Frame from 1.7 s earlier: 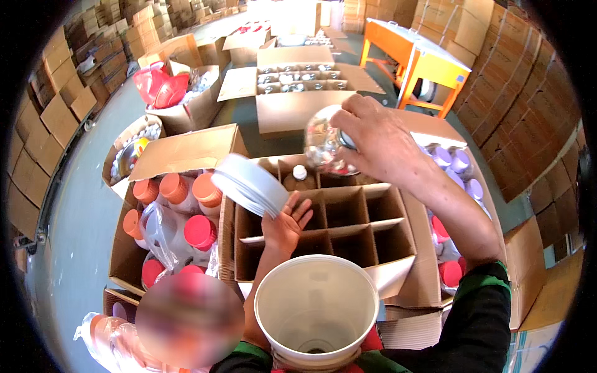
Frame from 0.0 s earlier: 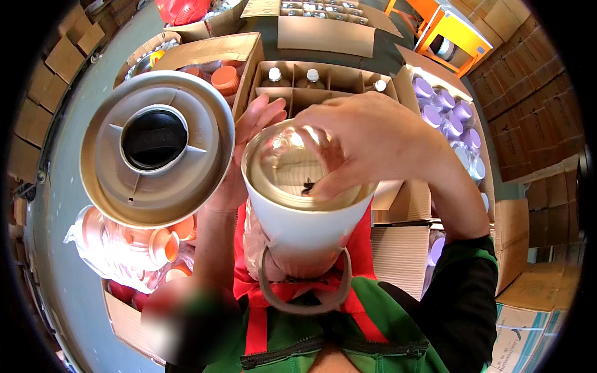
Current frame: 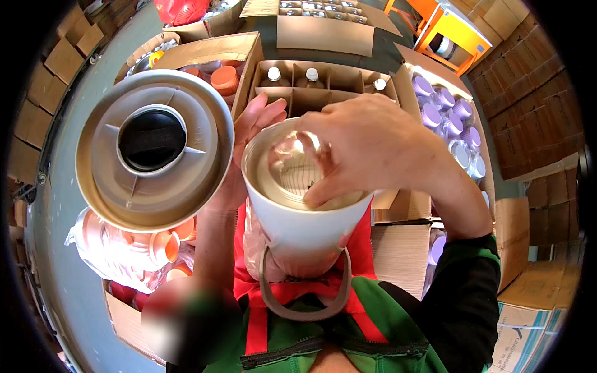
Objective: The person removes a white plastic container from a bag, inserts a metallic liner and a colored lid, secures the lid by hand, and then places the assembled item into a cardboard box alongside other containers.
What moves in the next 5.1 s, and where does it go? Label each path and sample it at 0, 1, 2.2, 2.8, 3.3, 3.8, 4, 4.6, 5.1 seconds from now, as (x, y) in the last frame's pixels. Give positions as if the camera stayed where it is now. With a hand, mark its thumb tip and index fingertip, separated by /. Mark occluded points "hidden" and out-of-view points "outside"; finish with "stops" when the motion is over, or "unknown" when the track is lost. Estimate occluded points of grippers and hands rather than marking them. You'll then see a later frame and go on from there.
white plastic flask body with handle: (306, 222) (305, 197) (305, 197) (309, 188) (305, 186) (306, 186) (305, 188) (318, 193) (320, 196)
shiny metallic liner: (303, 168) hidden (311, 137) hidden hidden hidden hidden hidden hidden
round gray threaded lid with black center: (154, 147) (343, 49) (296, 84) (317, 107) (302, 103) (320, 105) (320, 108) (327, 114) (322, 114)
left hand: (214, 142)/(262, 99) (295, 128)/(229, 48) (265, 120)/(263, 76) (312, 148)/(289, 105) (243, 89)/(289, 89) (294, 102)/(292, 106) (256, 80)/(290, 102) (244, 90)/(267, 71) (233, 97)/(270, 78)
right hand: (326, 192)/(313, 139) (326, 81)/(313, 27) (368, 55)/(345, 68) (382, 106)/(340, 107) (330, 124)/(332, 112) (370, 105)/(344, 114) (398, 43)/(376, 40) (248, 118)/(229, 101) (238, 114)/(229, 105)

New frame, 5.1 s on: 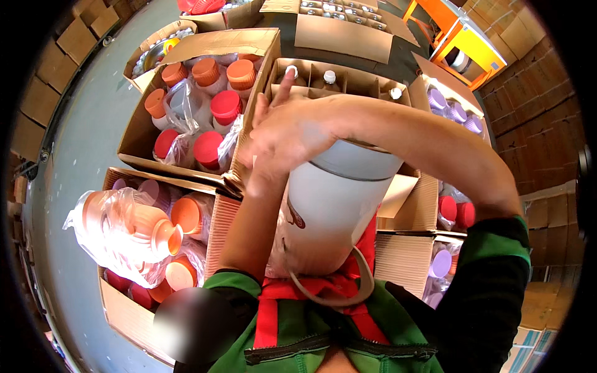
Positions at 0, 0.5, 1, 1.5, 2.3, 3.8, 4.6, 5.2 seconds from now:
white plastic flask body with handle: (331, 200) (329, 197) (325, 190) (342, 197) (335, 206) (319, 264) (318, 291) (339, 220)
round gray threaded lid with black center: (348, 121) (345, 122) (342, 116) (367, 123) (361, 123) (351, 292) (338, 308) (361, 160)
clear plastic bag: (278, 247) (278, 247) (278, 247) (278, 247) (278, 247) (245, 134) (236, 150) (227, 145)
left hand: (254, 92)/(293, 77) (304, 119)/(305, 82) (282, 90)/(305, 111) (311, 90)/(330, 111) (391, 179)/(383, 138) (333, 161)/(342, 158) (310, 174)/(321, 170) (300, 98)/(316, 100)
right hand: (263, 112)/(252, 101) (384, 28)/(343, 30) (408, 80)/(355, 91) (272, 95)/(240, 97) (398, 82)/(346, 89) (360, 263)/(336, 256) (345, 285)/(324, 269) (333, 105)/(317, 74)

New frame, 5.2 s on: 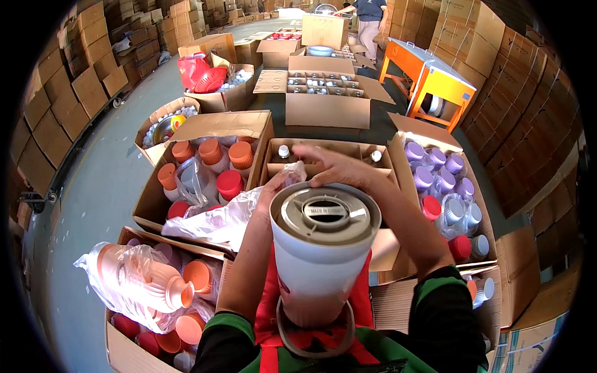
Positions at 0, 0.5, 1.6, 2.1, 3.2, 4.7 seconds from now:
white plastic flask body with handle: (320, 261) (320, 261) (303, 244) (169, 185) (166, 200) (162, 189)
clear plastic bag: (233, 214) (288, 185) (313, 206) (155, 180) (154, 212) (167, 202)
left hand: (288, 175)/(300, 175) (239, 206)/(253, 205) (286, 293)/(281, 263) (155, 211)/(168, 198) (181, 193)/(174, 196) (124, 195)/(126, 193)
right hand: (310, 178)/(297, 155) (345, 180)/(343, 171) (335, 274)/(330, 258) (196, 165)/(188, 163) (262, 244)/(256, 244) (193, 198)/(185, 186)

